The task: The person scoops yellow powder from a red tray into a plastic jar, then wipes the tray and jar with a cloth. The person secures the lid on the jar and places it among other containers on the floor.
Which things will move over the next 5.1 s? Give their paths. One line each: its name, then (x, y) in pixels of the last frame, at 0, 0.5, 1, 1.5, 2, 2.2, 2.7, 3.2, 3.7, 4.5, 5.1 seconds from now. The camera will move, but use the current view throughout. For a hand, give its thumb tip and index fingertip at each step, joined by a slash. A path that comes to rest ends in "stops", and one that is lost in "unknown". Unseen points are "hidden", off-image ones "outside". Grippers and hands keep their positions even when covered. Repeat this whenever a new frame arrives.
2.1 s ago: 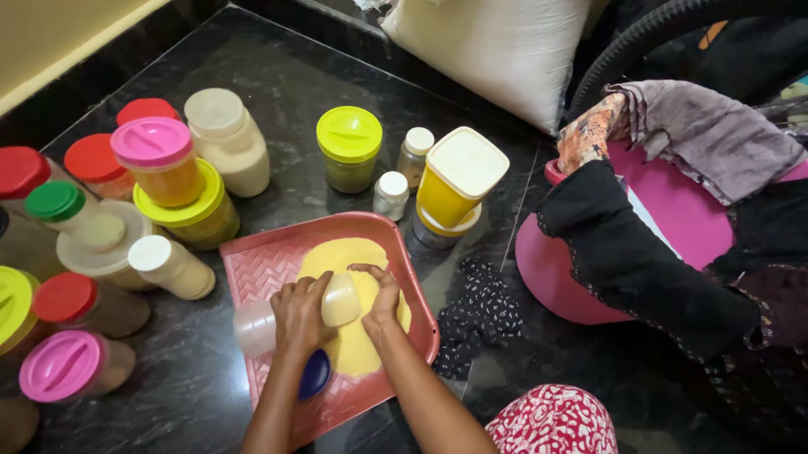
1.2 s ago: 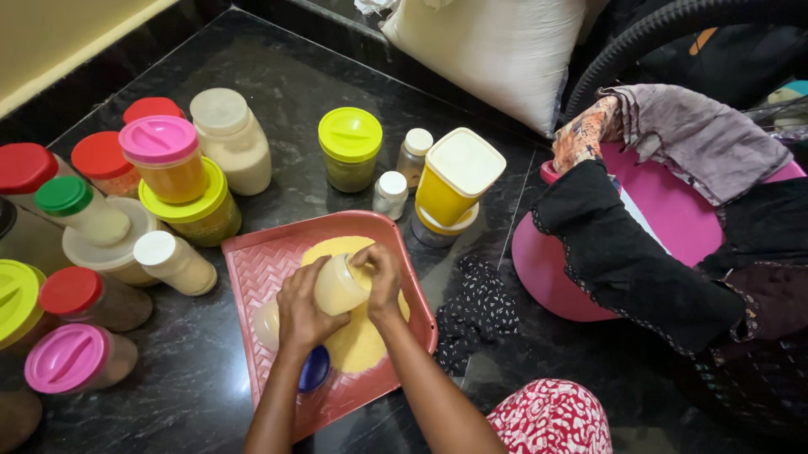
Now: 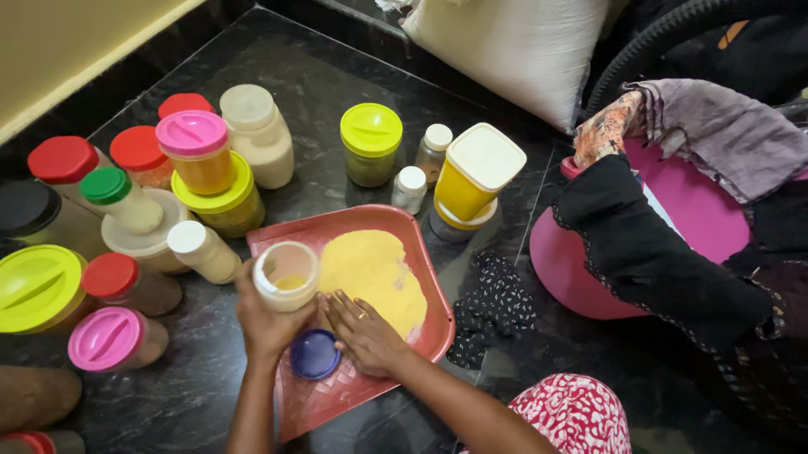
tall clear plastic jar: (288, 282) (259, 308) (260, 306) (292, 307) (281, 305) (254, 309) (209, 324) (239, 327) (290, 325) (307, 297) (324, 292)
blue jar lid: (314, 354) (314, 354) (326, 358) (349, 300) (458, 275) stops
left hand: (318, 294)/(260, 258) (295, 316)/(223, 288) (301, 312)/(234, 292) (323, 318)/(267, 287) (312, 315)/(254, 285) (290, 315)/(217, 291) (261, 329)/(178, 305) (285, 343)/(205, 292) (322, 341)/(315, 276) (339, 318)/(348, 262) (354, 311)/(360, 255)
right hand: (335, 347)/(323, 303) (328, 337)/(325, 324) (340, 340)/(332, 332) (370, 300)/(367, 294) (471, 264)/(487, 263) (420, 270)/(444, 272) (425, 278)/(437, 271) (420, 279)/(428, 270) (405, 273)/(411, 273) (401, 274)/(396, 271) (393, 266)/(377, 255)

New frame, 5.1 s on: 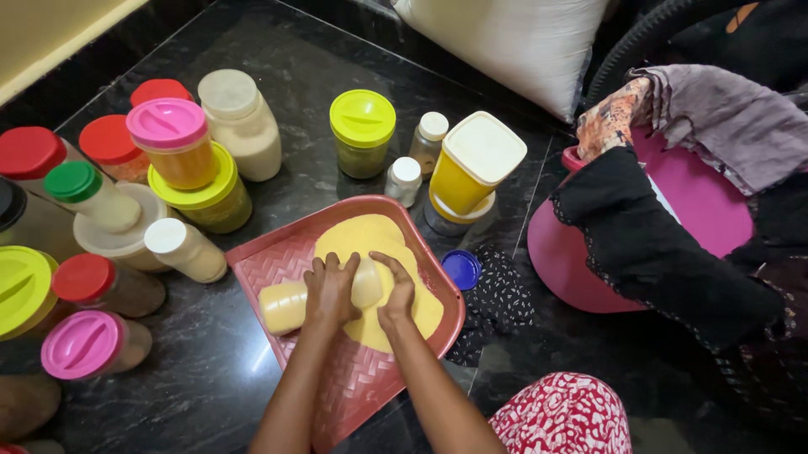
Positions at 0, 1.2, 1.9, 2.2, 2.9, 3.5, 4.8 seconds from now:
tall clear plastic jar: (318, 296) (322, 279) (282, 303) (276, 304) (318, 272) (324, 273) (303, 296)
left hand: (352, 315)/(355, 255) (351, 295)/(308, 241) (329, 306)/(304, 243) (328, 294)/(305, 251) (359, 277)/(340, 225) (360, 266)/(351, 219) (339, 300)/(264, 277)
right hand: (391, 265)/(374, 254) (405, 260)/(397, 278) (363, 269)/(363, 255) (355, 230)/(351, 213) (366, 221)/(353, 222) (375, 218)/(362, 218) (416, 248)/(427, 240)

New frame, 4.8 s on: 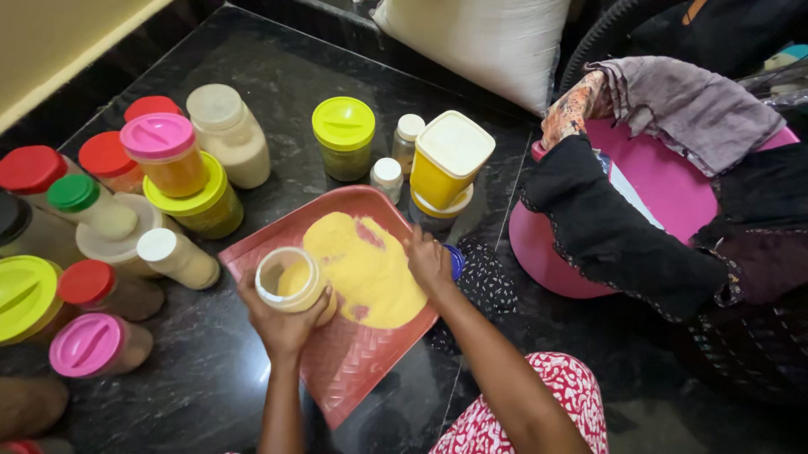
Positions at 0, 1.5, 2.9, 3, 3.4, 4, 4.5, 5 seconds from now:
tall clear plastic jar: (294, 284) (292, 317) (306, 315) (313, 311) (328, 311) (318, 315) (323, 307) (299, 309)
red plastic tray: (337, 296) (324, 320) (335, 315) stops
left hand: (328, 288)/(258, 267) (319, 333)/(269, 280) (348, 309)/(342, 269) (349, 302)/(348, 264) (361, 311)/(356, 265) (358, 315)/(344, 264) (353, 317)/(326, 262) (331, 317)/(272, 286)
right hand: (405, 243)/(416, 234) (405, 272)/(414, 268) (377, 265)/(371, 265) (381, 264)/(373, 266) (390, 267)/(372, 261) (375, 272)/(364, 267) (409, 262)/(388, 275) (388, 282)/(385, 277)

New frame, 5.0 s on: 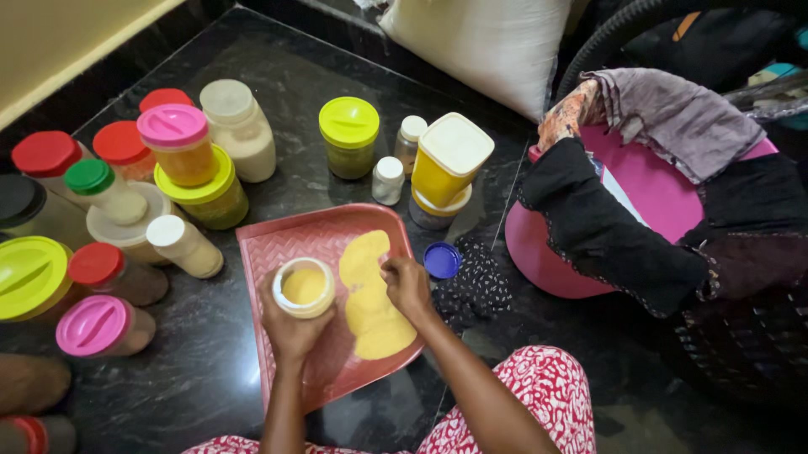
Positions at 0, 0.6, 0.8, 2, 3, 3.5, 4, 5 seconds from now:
tall clear plastic jar: (304, 294) (303, 297) (303, 294) (308, 288) (324, 294) (323, 291) (318, 284) (314, 283)
left hand: (334, 302)/(280, 270) (336, 309)/(276, 274) (331, 313)/(282, 277) (333, 304)/(277, 268) (329, 324)/(314, 264) (327, 327)/(313, 260) (328, 318)/(297, 257) (326, 317)/(288, 257)
right hand: (386, 276)/(384, 271) (381, 276)/(376, 265) (381, 280)/(378, 261) (356, 300)/(362, 288) (366, 221)/(366, 239) (364, 231)/(371, 251) (387, 305)/(397, 279) (357, 282)/(352, 271)

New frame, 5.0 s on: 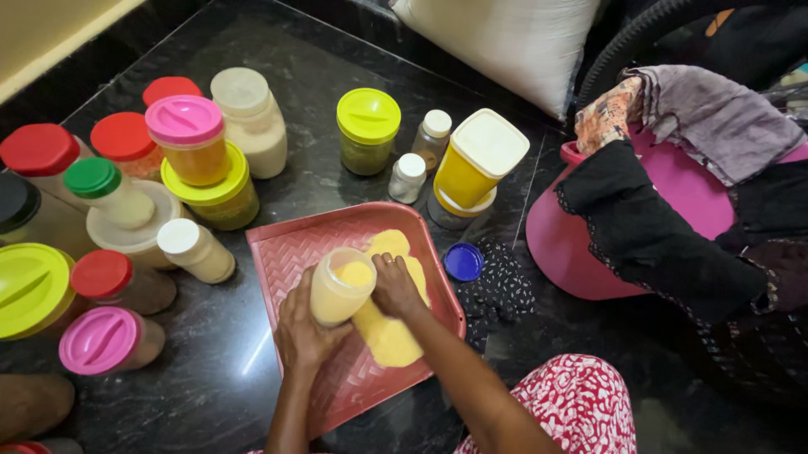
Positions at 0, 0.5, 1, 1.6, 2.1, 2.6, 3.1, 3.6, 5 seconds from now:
tall clear plastic jar: (337, 293) (332, 303) (334, 305) (341, 301) (338, 296) (311, 290) (301, 292) (302, 292) (337, 298)
left hand: (350, 327)/(310, 265) (336, 333)/(323, 267) (344, 335)/(337, 271) (345, 336)/(333, 267) (359, 317)/(314, 267) (336, 305)/(282, 272) (337, 310)/(273, 276) (327, 302)/(273, 275) (362, 317)/(333, 270)
right hand: (373, 284)/(368, 272) (381, 260)/(383, 262) (389, 239)/(390, 257) (399, 232)/(402, 255) (389, 257)/(393, 261) (398, 264)/(392, 256) (331, 331)/(330, 297) (347, 288)/(369, 247) (399, 223)/(401, 245)

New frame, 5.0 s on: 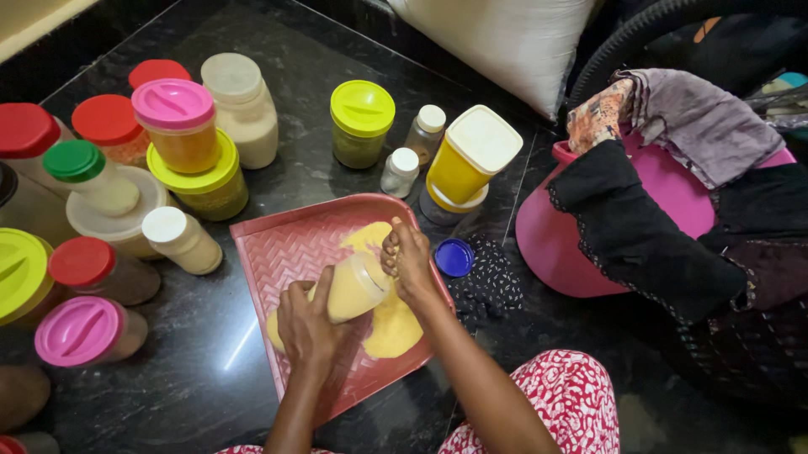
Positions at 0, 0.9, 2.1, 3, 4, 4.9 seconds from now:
tall clear plastic jar: (335, 298) (342, 289) (324, 283) (335, 284) (341, 287) (331, 286)
left hand: (360, 317)/(331, 268) (349, 320)/(325, 265) (344, 315)/(292, 262) (349, 315)/(311, 260) (354, 320)/(320, 262) (352, 316)/(303, 267)
right hand: (397, 223)/(399, 244) (389, 232)/(392, 250) (350, 266)/(375, 220) (383, 246)/(382, 261) (374, 212)/(381, 241) (375, 304)/(397, 250)

